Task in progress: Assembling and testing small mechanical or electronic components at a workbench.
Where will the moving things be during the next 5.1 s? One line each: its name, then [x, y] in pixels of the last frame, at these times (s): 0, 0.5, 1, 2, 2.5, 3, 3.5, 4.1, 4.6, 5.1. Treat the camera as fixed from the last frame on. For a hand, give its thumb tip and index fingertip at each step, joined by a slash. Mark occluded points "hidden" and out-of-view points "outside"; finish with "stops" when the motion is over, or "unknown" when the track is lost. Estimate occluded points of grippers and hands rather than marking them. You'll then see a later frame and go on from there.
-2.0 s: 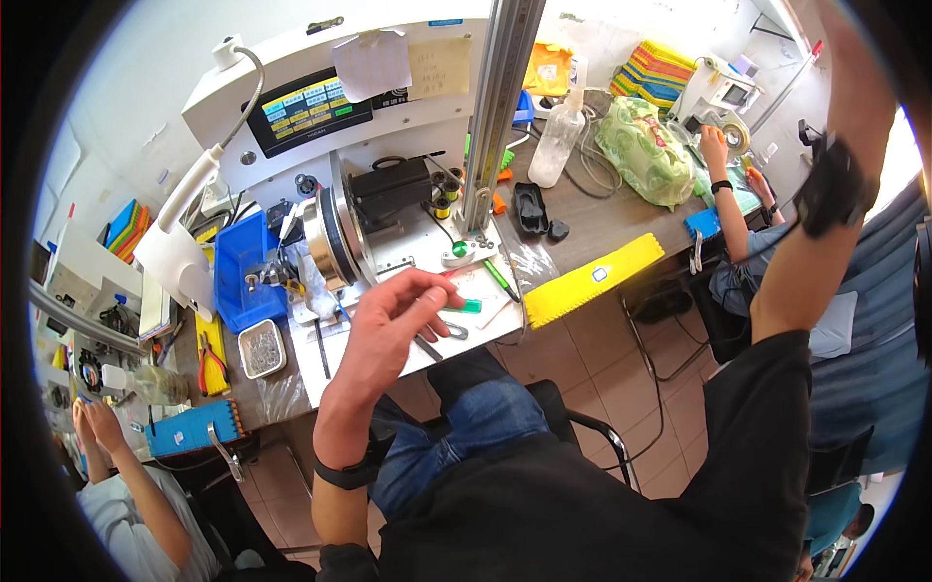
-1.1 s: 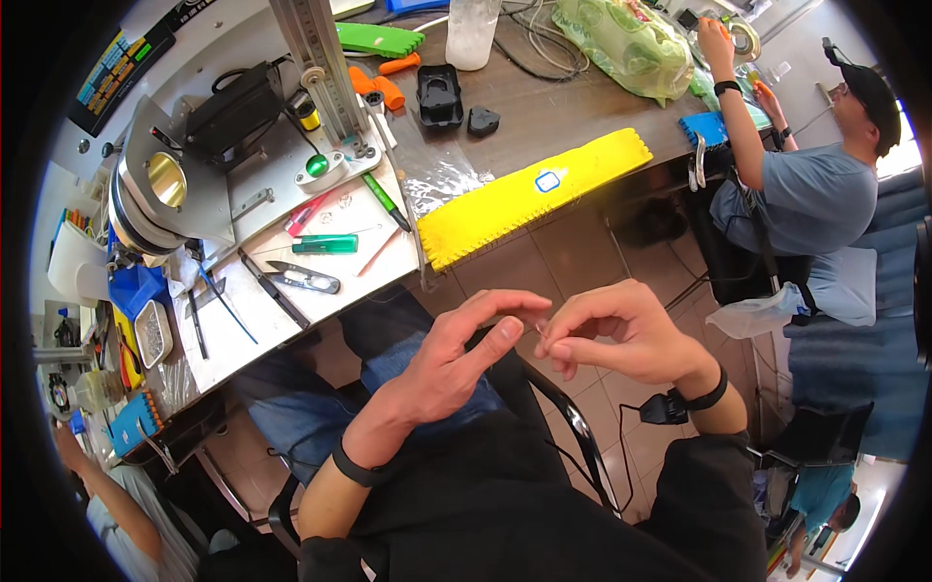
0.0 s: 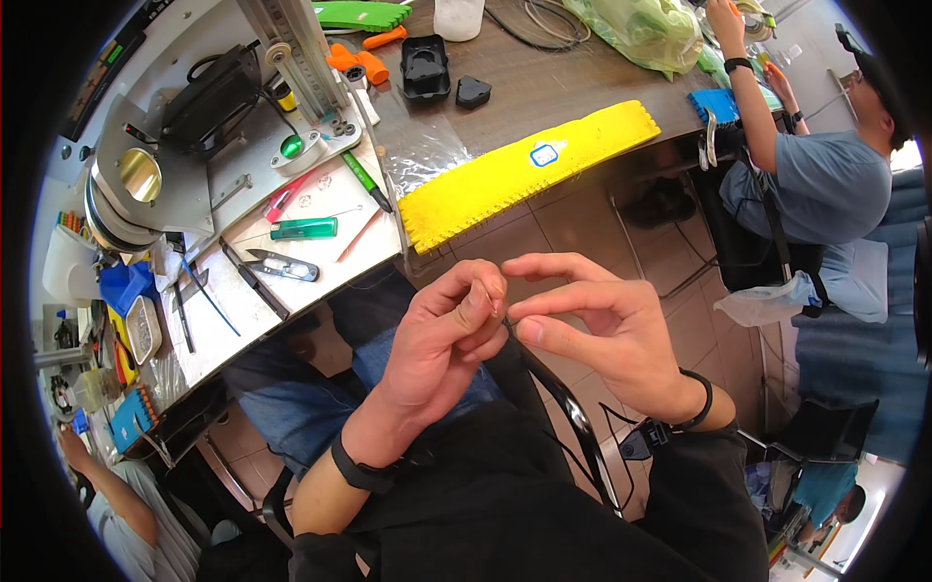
thin clear line with small metal hook: [499, 310] [501, 306] [507, 337] [585, 272] [569, 324] [484, 344] [498, 359] [499, 363] [501, 374] [482, 366]
left hand: [477, 285]/[496, 292] [486, 287]/[504, 281] [486, 281]/[506, 262] [488, 307]/[523, 316] [466, 303]/[493, 301] [459, 334]/[432, 322] [462, 348]/[457, 354] [480, 355]/[471, 322] [492, 375]/[489, 352] [462, 369]/[478, 338]
right hand: [530, 334]/[513, 310] [523, 322]/[507, 306] [536, 362]/[522, 354] [608, 298]/[592, 293] [593, 351]/[581, 344] [607, 325]/[599, 301] [528, 371]/[519, 351] [527, 384]/[514, 366] [520, 395]/[513, 383] [507, 394]/[500, 381]

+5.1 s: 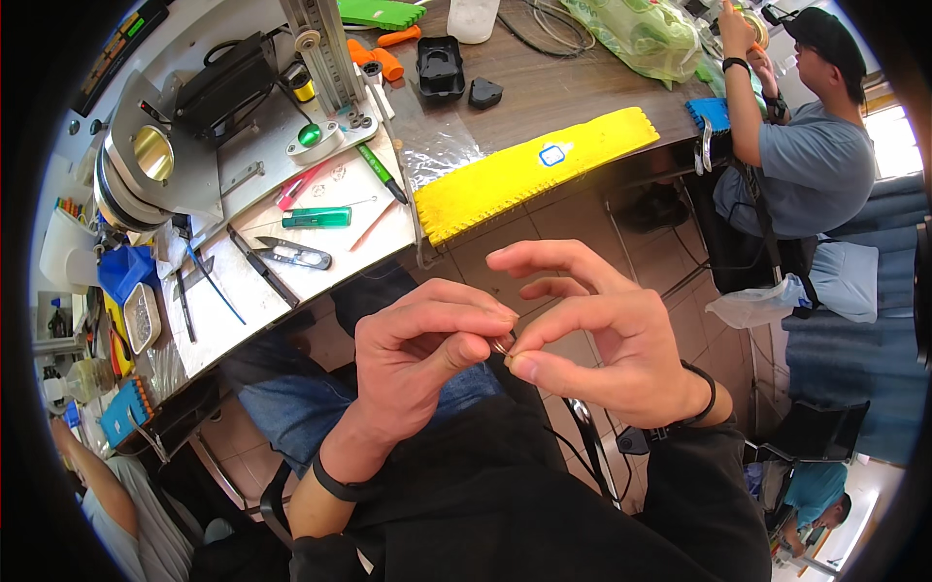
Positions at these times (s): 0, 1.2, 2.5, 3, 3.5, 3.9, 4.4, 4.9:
thin clear line with small metal hook: [502, 348] [488, 316] [570, 190] [556, 183] [554, 185] [556, 193] [565, 179] [560, 178]
left hand: [484, 351]/[499, 321] [467, 303]/[493, 305] [522, 157]/[516, 151] [551, 166]/[522, 163] [556, 175]/[526, 168] [555, 179]/[527, 167] [550, 169]/[527, 166] [549, 167]/[526, 168]
right hand: [526, 374]/[520, 362] [513, 348]/[498, 325] [584, 210]/[570, 211] [564, 193]/[553, 192] [556, 193]/[550, 192] [558, 208]/[556, 207] [575, 193]/[579, 177] [567, 193]/[568, 178]

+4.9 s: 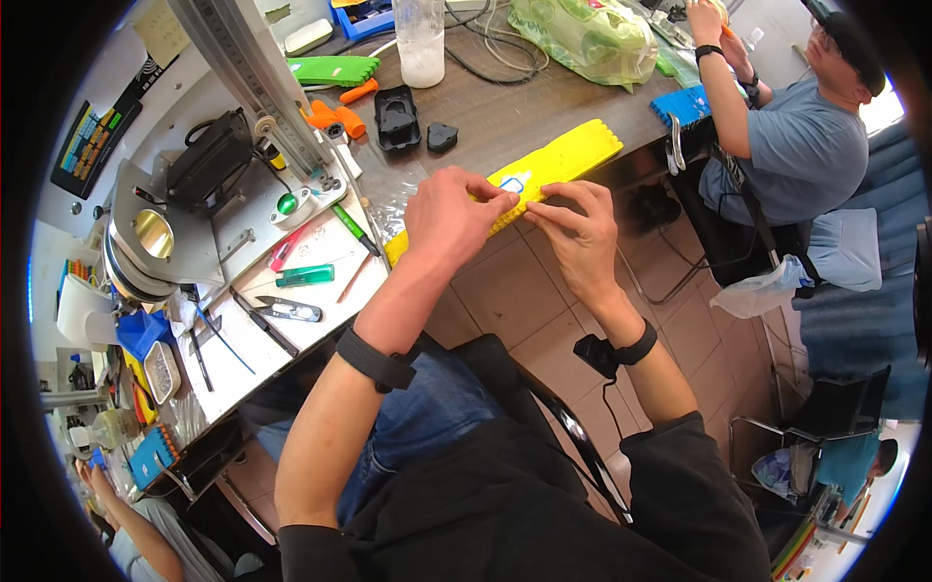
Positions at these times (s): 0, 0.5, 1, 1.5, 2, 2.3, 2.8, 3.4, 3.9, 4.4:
thin clear line with small metal hook: hidden hidden hidden hidden [142, 308] [158, 301] [158, 301] [157, 303] [168, 337] [176, 341]
left hand: [512, 198]/[492, 202] [469, 184]/[478, 187] [146, 334]/[160, 327] [142, 289]/[127, 285] [140, 329]/[131, 324] [92, 308]/[94, 299] [114, 180]/[159, 187] [111, 175]/[152, 201] [151, 372]/[151, 368] [172, 374]/[169, 374]
right hand: [534, 220]/[532, 205] [569, 168]/[567, 162] [277, 327]/[282, 296] [163, 381]/[177, 362] [151, 298]/[156, 302] [157, 300]/[162, 305] [157, 300]/[162, 304] [153, 298]/[159, 300] [170, 342]/[178, 347] [179, 338]/[184, 344]

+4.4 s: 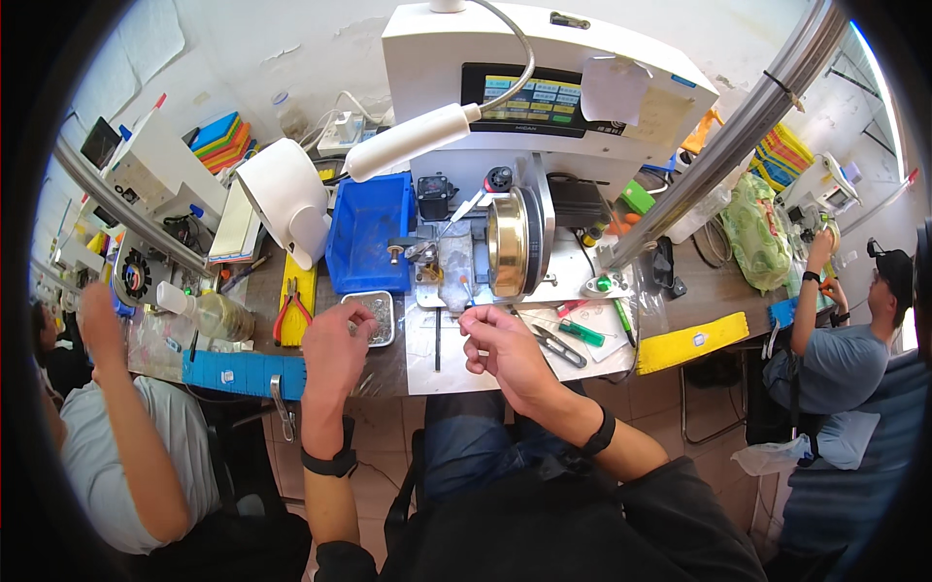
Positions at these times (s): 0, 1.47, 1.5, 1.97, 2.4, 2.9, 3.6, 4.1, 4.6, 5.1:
thin clear line with small metal hook: [457, 317] [469, 315] [468, 316] [456, 317] [471, 320] [438, 269] [442, 244] stops
left hand: [372, 325]/[366, 322] [462, 340]/[451, 314] [463, 340]/[452, 313] [446, 325]/[443, 316] [436, 249]/[429, 231] [412, 230]/[407, 228] [429, 281]/[417, 270] [420, 280]/[417, 272] [425, 280]/[419, 273] [424, 283]/[418, 280]
right hand: [467, 318]/[464, 324] [484, 310]/[474, 319] [483, 311]/[472, 321] [471, 313]/[460, 318] [476, 325]/[470, 331] [443, 259]/[436, 267] [446, 236]/[447, 244] [464, 243]/[449, 243] [449, 239]/[448, 243] [445, 239]/[445, 246]

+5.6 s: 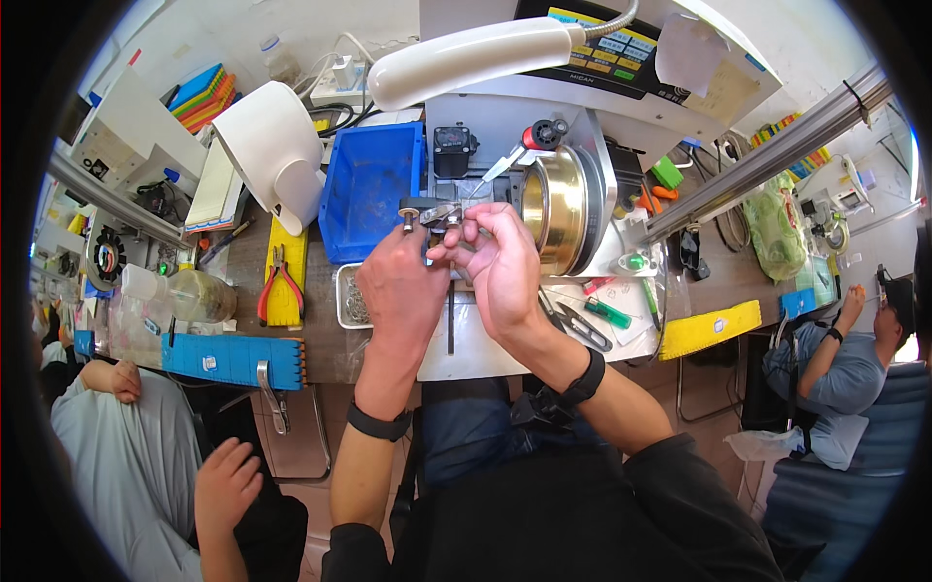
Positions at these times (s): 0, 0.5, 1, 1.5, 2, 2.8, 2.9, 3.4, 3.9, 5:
left hand: [431, 252]/[425, 244] [435, 250]/[422, 248] [555, 455]/[551, 422] [561, 430]/[553, 403] [565, 433]/[554, 407] [565, 426]/[558, 402] [577, 410]/[578, 390] [581, 353]/[582, 338] [483, 301]/[516, 285] [391, 290]/[405, 293]
right hand: [486, 212]/[470, 211] [469, 279]/[459, 280] [714, 308]/[703, 307] [725, 343]/[728, 340] [722, 341]/[722, 339] [737, 332]/[736, 331] [762, 332]/[758, 333] [601, 363]/[608, 343] [566, 333]/[571, 288] unknown

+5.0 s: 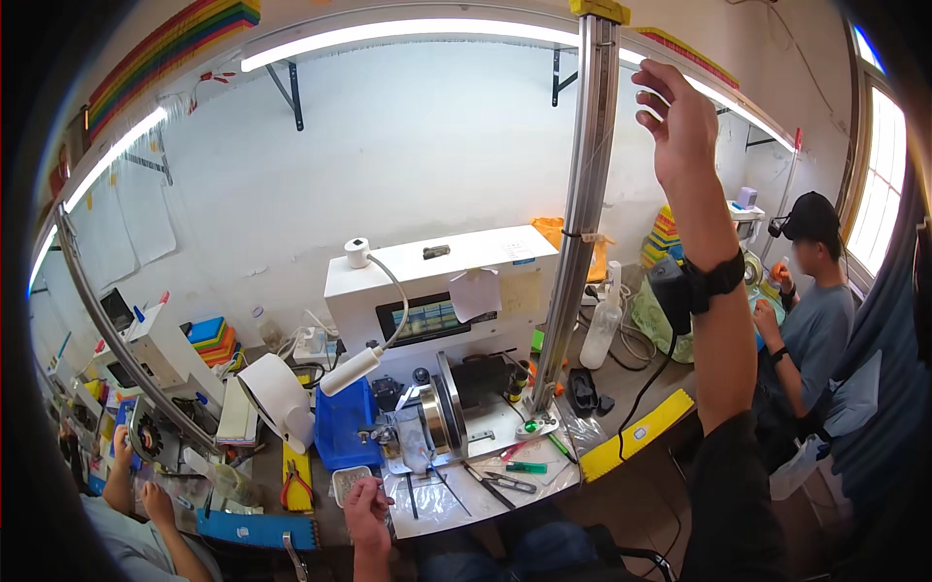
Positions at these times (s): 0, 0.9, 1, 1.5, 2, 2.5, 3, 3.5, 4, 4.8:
left hand: [367, 481]/[377, 483] [383, 483]/[392, 487] [381, 484]/[391, 488] [416, 485]/[418, 490] [404, 482]/[406, 486] [419, 429]/[426, 417] [376, 452]/[378, 435] [357, 449]/[358, 436] [397, 449]/[384, 441] [392, 450]/[385, 447]
right hand: [650, 62]/[642, 66] [627, 132]/[621, 130] [607, 204]/[604, 201] [546, 404]/[547, 402] [547, 397]/[547, 390] [453, 422]/[444, 416] [472, 410]/[472, 429] [482, 412]/[471, 416] [403, 473]/[399, 445] [387, 454]/[394, 420]

